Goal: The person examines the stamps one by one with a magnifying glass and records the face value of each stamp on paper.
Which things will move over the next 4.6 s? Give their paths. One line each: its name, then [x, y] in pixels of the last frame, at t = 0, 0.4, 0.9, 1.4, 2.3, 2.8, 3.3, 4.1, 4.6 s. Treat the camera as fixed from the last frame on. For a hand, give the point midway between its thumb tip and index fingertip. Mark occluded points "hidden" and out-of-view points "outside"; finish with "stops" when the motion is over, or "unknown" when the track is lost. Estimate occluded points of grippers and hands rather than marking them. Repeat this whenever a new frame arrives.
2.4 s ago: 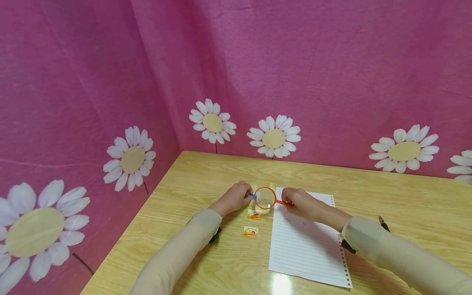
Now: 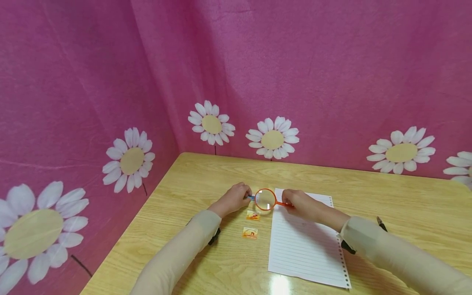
orange magnifying glass: [271, 201] [275, 201] [282, 202] [291, 203] [313, 205] [322, 207] [331, 208] [346, 211] [355, 214]
right hand: [287, 203] [291, 203] [299, 204] [309, 206] [330, 209] [337, 212] [346, 214] [360, 217] [370, 221]

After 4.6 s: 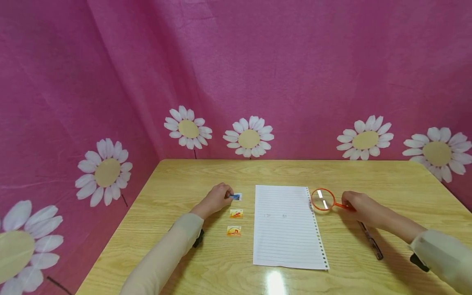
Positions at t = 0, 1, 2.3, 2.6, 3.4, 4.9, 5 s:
left hand: [236, 195] [236, 195] [236, 195] [237, 193] [253, 223] [260, 252] [260, 252]
right hand: [341, 206] [345, 209] [339, 222] [339, 220] [355, 206] [352, 199] [351, 198]

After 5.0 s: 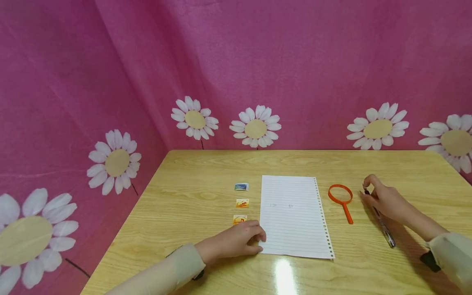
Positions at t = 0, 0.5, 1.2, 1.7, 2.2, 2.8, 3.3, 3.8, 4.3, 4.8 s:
black pen: [378, 216] [380, 215] [374, 218] [383, 203] [379, 194] [363, 201] [348, 199] [335, 200] stops
right hand: [360, 190] [369, 193] [378, 200] [362, 195] [346, 192] [334, 199] [324, 198] [314, 200] stops

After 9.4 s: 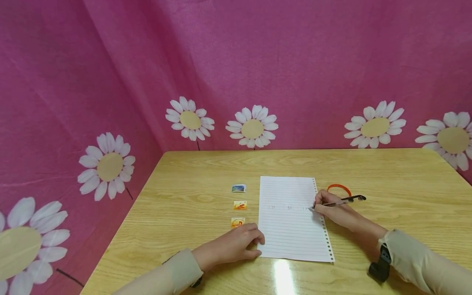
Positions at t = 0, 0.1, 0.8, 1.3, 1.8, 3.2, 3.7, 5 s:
black pen: [338, 202] [338, 202] [339, 202] [340, 203] [340, 205] [367, 205] [383, 205] [409, 203]
right hand: [315, 204] [315, 204] [315, 203] [314, 203] [314, 203] [334, 201] [347, 200] [370, 191]

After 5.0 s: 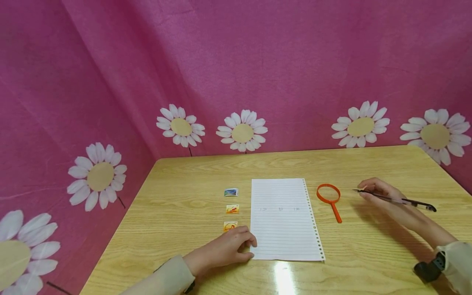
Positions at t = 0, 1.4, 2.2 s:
black pen: [394, 199] [375, 209] [363, 215]
right hand: [357, 189] [358, 186] [345, 191]

